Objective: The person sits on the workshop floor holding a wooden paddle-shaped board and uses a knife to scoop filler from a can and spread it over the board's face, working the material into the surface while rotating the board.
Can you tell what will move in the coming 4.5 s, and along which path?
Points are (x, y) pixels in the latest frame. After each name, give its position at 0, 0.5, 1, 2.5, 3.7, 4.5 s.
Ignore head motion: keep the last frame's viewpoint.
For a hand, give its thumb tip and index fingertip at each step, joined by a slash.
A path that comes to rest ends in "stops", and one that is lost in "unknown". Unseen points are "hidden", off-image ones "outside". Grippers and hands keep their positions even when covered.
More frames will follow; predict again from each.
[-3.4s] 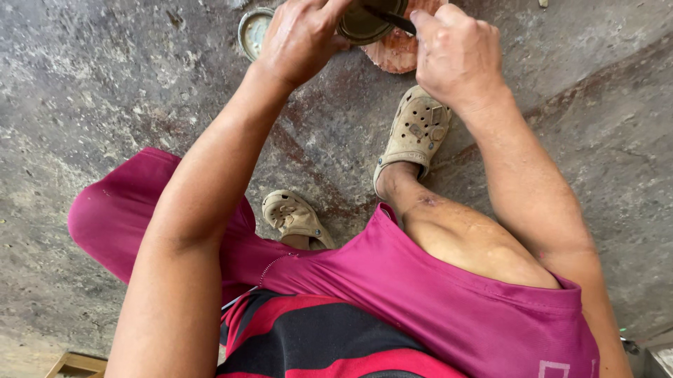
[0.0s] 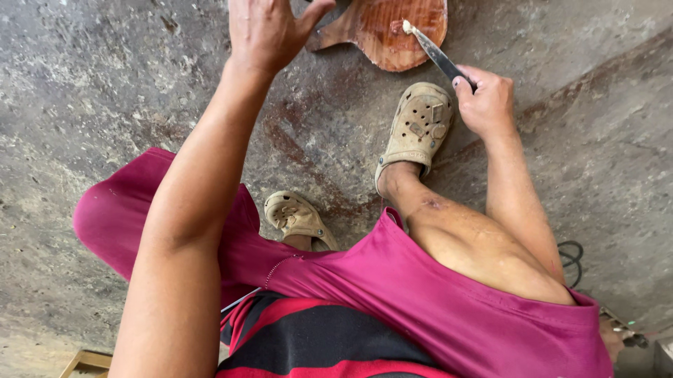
black-handled knife: (440, 58) (440, 56) (438, 55) (431, 36) (415, 49) (429, 35)
right hand: (458, 78)/(457, 64) (455, 77)/(454, 68) (456, 77)/(453, 64) (434, 71)/(432, 59) (427, 73)/(424, 60) (430, 72)/(427, 59)

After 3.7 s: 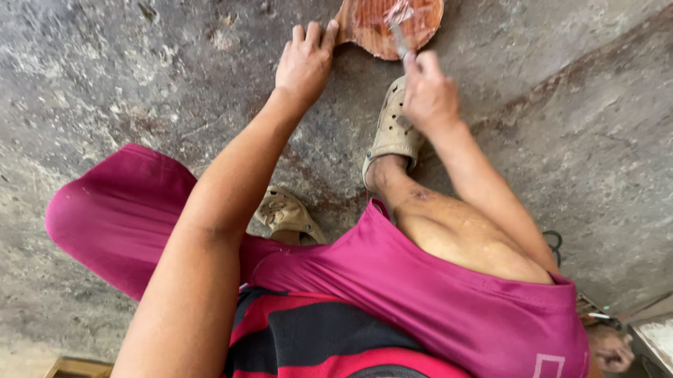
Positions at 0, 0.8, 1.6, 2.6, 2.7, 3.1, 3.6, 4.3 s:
black-handled knife: (401, 42) (414, 27) (403, 38) (434, 38) (434, 35) (421, 47) (429, 35) (413, 36)
right hand: (413, 66)/(410, 53) (417, 65)/(413, 51) (421, 68)/(416, 48) (451, 62)/(446, 41) (452, 63)/(446, 41) (449, 68)/(440, 44) (449, 59)/(442, 38) (446, 63)/(429, 38)

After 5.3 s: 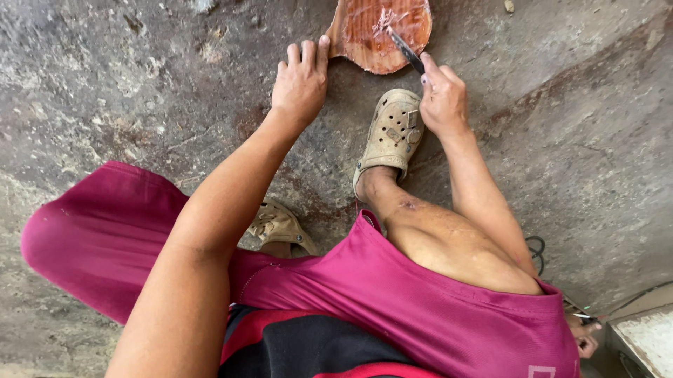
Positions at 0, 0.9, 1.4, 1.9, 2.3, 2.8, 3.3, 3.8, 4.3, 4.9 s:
wooden paddle-shaped board: (384, 27) (385, 31) (385, 28) (382, 28) (383, 32) (384, 32) (385, 33) (382, 9) outside (282, 94)
black-handled knife: (407, 51) (418, 35) (398, 49) (422, 25) (407, 44) (408, 42) (418, 50) (421, 39) outside (508, 31)
left hand: (318, 73)/(321, 30) (319, 72)/(322, 29) (321, 73)/(324, 27) (322, 72)/(324, 25) (316, 76)/(320, 32) (319, 73)/(323, 27) (318, 78)/(321, 34) (326, 57)/(320, 23) (365, 33)/(352, 11) (275, 165)/(275, 155)
right hand: (429, 73)/(428, 49) (436, 64)/(430, 39) (422, 61)/(419, 37) (425, 49)/(427, 23) (428, 64)/(424, 40) (432, 67)/(422, 46) (435, 76)/(433, 50) (453, 84)/(442, 50) outside (534, 81)/(528, 43)

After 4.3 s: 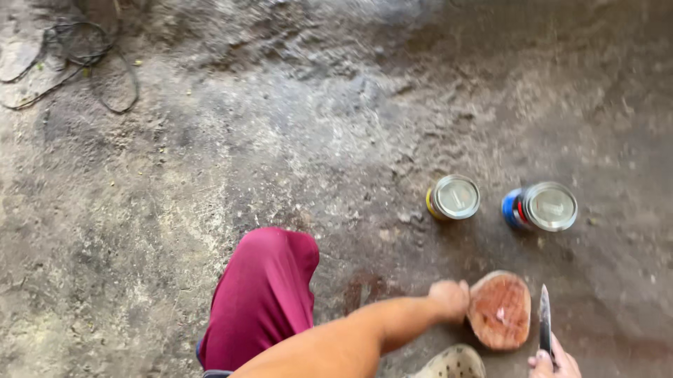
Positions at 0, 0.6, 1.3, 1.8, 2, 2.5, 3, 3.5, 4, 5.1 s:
wooden paddle-shaped board: (498, 311) (403, 294) outside hidden hidden hidden hidden hidden hidden hidden
black-handled knife: (545, 323) outside hidden hidden hidden hidden hidden hidden hidden hidden
left hand: (463, 308)/(462, 292) (362, 326)/(362, 319) outside unknown
right hand: (534, 333)/(541, 304) outside unknown

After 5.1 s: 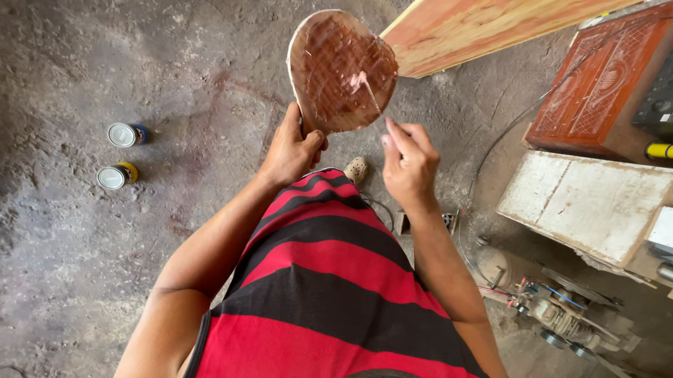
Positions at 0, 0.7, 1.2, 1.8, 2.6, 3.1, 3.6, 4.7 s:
wooden paddle-shaped board: (342, 71) (325, 67) (328, 76) (330, 80) (333, 83) (331, 80) (331, 78) (341, 90)
black-handled knife: (375, 103) (346, 106) (361, 104) (351, 116) (377, 110) (353, 117) (358, 118) (361, 127)
left hand: (319, 132)/(310, 124) (304, 132)/(298, 122) (305, 137)/(300, 126) (305, 142)/(302, 128) (309, 145)/(307, 130) (307, 143)/(304, 130) (306, 140)/(303, 126) (313, 149)/(311, 135)
right hand: (380, 142)/(380, 122) (364, 138)/(363, 118) (374, 139)/(376, 125) (372, 147)/(373, 132) (384, 145)/(385, 134) (377, 142)/(376, 130) (377, 148)/(378, 137) (386, 152)/(384, 142)

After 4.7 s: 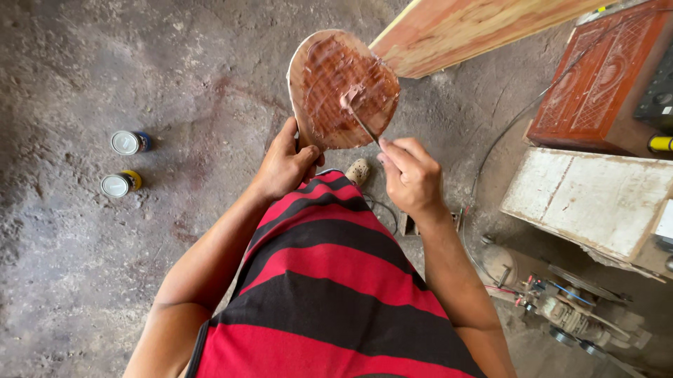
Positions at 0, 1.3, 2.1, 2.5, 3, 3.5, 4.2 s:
wooden paddle-shaped board: (343, 89) (344, 84) (335, 84) (320, 75) (318, 76) (324, 83) (338, 86)
black-handled knife: (364, 126) (373, 121) (368, 142) (380, 148) (379, 147) (389, 129) (367, 118)
left hand: (317, 149)/(314, 135) (317, 145)/(316, 132) (310, 148)/(308, 131) (300, 141)/(301, 118) (301, 142)/(301, 120) (302, 148)/(302, 131) (308, 151)/(309, 132)
right hand: (389, 149)/(387, 139) (392, 148)/(393, 132) (392, 155)/(392, 148) (395, 167)/(393, 159) (395, 166)/(390, 158) (407, 152)/(403, 142) (390, 150)/(386, 131)

